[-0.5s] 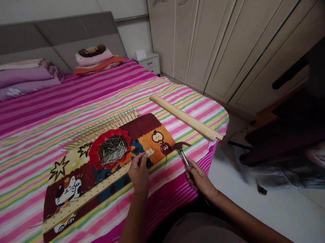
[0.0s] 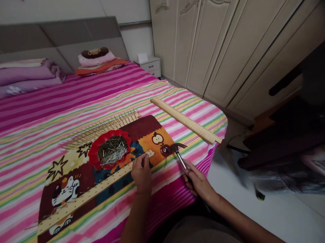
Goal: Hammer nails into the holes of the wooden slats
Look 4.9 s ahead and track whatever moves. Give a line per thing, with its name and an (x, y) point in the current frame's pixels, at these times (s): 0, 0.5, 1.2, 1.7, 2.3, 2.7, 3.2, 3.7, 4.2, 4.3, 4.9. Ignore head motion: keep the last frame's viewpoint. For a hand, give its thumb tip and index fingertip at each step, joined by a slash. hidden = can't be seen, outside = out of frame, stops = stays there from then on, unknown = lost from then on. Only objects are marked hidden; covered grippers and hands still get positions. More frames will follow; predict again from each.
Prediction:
claw hammer with black grip: (185, 167) (166, 166) (184, 162) (183, 163) (184, 163) (183, 163) (183, 163) (184, 164) (184, 164) (184, 164) (176, 165)
thin metal nail: hidden hidden hidden hidden hidden hidden (106, 158) (134, 160) (140, 158) stops
left hand: (146, 156)/(147, 155) (146, 157)/(147, 156) (106, 157)/(111, 154) (105, 156)/(103, 155) (96, 153)/(96, 150) (107, 159)/(107, 161) (107, 159)/(107, 155) (135, 162)/(134, 160) (141, 158)/(141, 157) (140, 158)/(140, 157) (141, 159)/(143, 158)
right hand: (185, 168)/(181, 158) (169, 170)/(157, 157) (181, 158)/(180, 152) (182, 158)/(180, 151) (181, 158)/(180, 152) (181, 158)/(180, 152) (182, 159)/(180, 153) (182, 159)/(180, 153) (182, 159)/(180, 153) (182, 159)/(180, 152) (176, 168)/(170, 157)

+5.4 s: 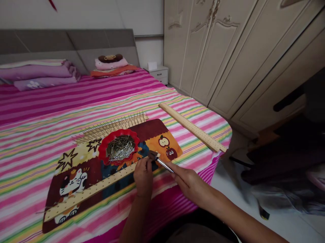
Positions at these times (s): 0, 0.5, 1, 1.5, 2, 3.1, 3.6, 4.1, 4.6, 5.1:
claw hammer with black grip: (170, 171) (170, 171) (187, 167) stops
thin metal nail: hidden hidden hidden hidden (117, 155) (133, 175) (123, 181) (127, 178) (133, 176) (141, 161)
left hand: (149, 159)/(152, 159) (149, 160)/(152, 160) (142, 161)/(144, 160) (125, 154)/(124, 156) (117, 154)/(118, 157) (129, 181)/(130, 185) (122, 186)/(119, 189) (124, 180)/(124, 182) (136, 176)/(132, 174) (144, 161)/(143, 160)
right hand: (174, 175)/(163, 161) (172, 174)/(161, 162) (185, 161)/(184, 155) stops

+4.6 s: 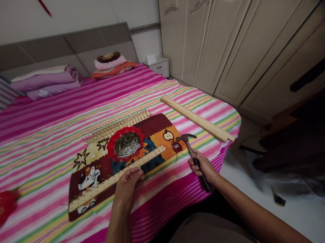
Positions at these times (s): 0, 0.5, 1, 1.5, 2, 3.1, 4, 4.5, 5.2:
claw hammer with black grip: (193, 158) (194, 158) (194, 158) (190, 160) (170, 166) (189, 157) (190, 158) (190, 157) (167, 167)
thin metal nail: (140, 170) (147, 156) (147, 155) (150, 155) (149, 156) hidden hidden hidden hidden
left hand: (143, 170)/(139, 169) (149, 156)/(148, 155) (149, 155)/(148, 155) (151, 155)/(152, 155) (150, 157)/(152, 157) (123, 155)/(124, 157) (145, 159)/(145, 159) (146, 158)/(146, 158) (145, 160)/(148, 161)
right hand: (192, 154)/(190, 149) (192, 153)/(190, 149) (192, 153)/(190, 149) (189, 158)/(184, 150) (174, 168)/(162, 159) (188, 153)/(185, 148) (188, 153)/(185, 148) (187, 153)/(185, 148) (170, 171)/(159, 163)

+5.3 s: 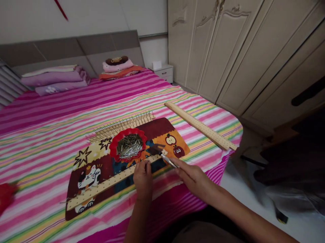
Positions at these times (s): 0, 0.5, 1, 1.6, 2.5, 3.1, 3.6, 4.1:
claw hammer with black grip: (174, 166) (190, 163) (190, 162) (191, 162) (190, 162) (163, 173) (184, 158) (190, 161)
thin metal nail: hidden hidden (127, 152) (137, 164) (141, 163) (141, 165) hidden hidden
left hand: (148, 162)/(150, 163) (123, 156)/(126, 155) (130, 151)/(128, 153) (139, 164)/(137, 165) (143, 163)/(144, 163) (144, 165)/(144, 165) (144, 164)/(145, 164) (123, 154)/(125, 154)
right hand: (176, 170)/(167, 159) (189, 157)/(187, 152) (189, 156)/(187, 152) (189, 157)/(187, 152) (189, 158)/(187, 152) (165, 176)/(154, 166) (183, 155)/(180, 148) (188, 155)/(187, 152)

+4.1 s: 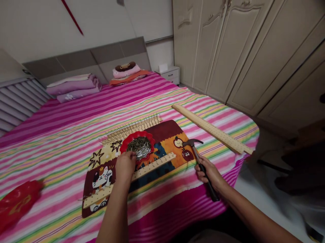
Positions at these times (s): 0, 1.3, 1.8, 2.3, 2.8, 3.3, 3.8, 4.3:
claw hammer with black grip: (200, 165) (199, 165) (200, 164) (200, 164) (184, 172) (170, 178) (201, 167) (201, 166)
left hand: (132, 156)/(134, 156) (144, 169)/(141, 166) (145, 167)/(144, 168) (146, 168)/(146, 167) (148, 169)/(149, 168) (148, 169)/(150, 169) (137, 163)/(138, 162) (139, 153)/(140, 155)
right hand: (197, 159)/(196, 155) (197, 159)/(195, 154) (197, 159)/(196, 155) (197, 159)/(196, 155) (184, 175)/(176, 164) (172, 181)/(160, 172) (198, 161)/(196, 156) (199, 161)/(197, 157)

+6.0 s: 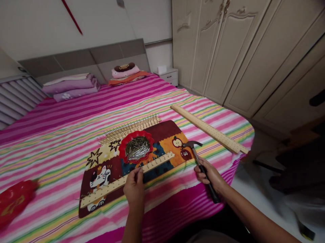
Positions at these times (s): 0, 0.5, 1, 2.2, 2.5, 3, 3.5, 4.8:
claw hammer with black grip: (201, 167) (175, 178) (162, 183) (195, 165) (195, 165) (196, 165) (197, 165) (165, 182)
thin metal nail: hidden hidden hidden hidden (129, 157) (126, 160) (131, 174) (137, 173)
left hand: (141, 170)/(140, 170) (143, 171)/(144, 171) (142, 174)/(144, 172) (128, 155)/(130, 157) (130, 155)/(129, 158) (125, 166)/(124, 161) (133, 173)/(129, 172) (137, 174)/(138, 174)
right hand: (197, 160)/(195, 157) (174, 179)/(165, 171) (163, 184)/(152, 175) (193, 159)/(192, 154) (193, 159)/(192, 154) (193, 160)/(192, 155) (194, 160)/(192, 155) (168, 183)/(156, 173)

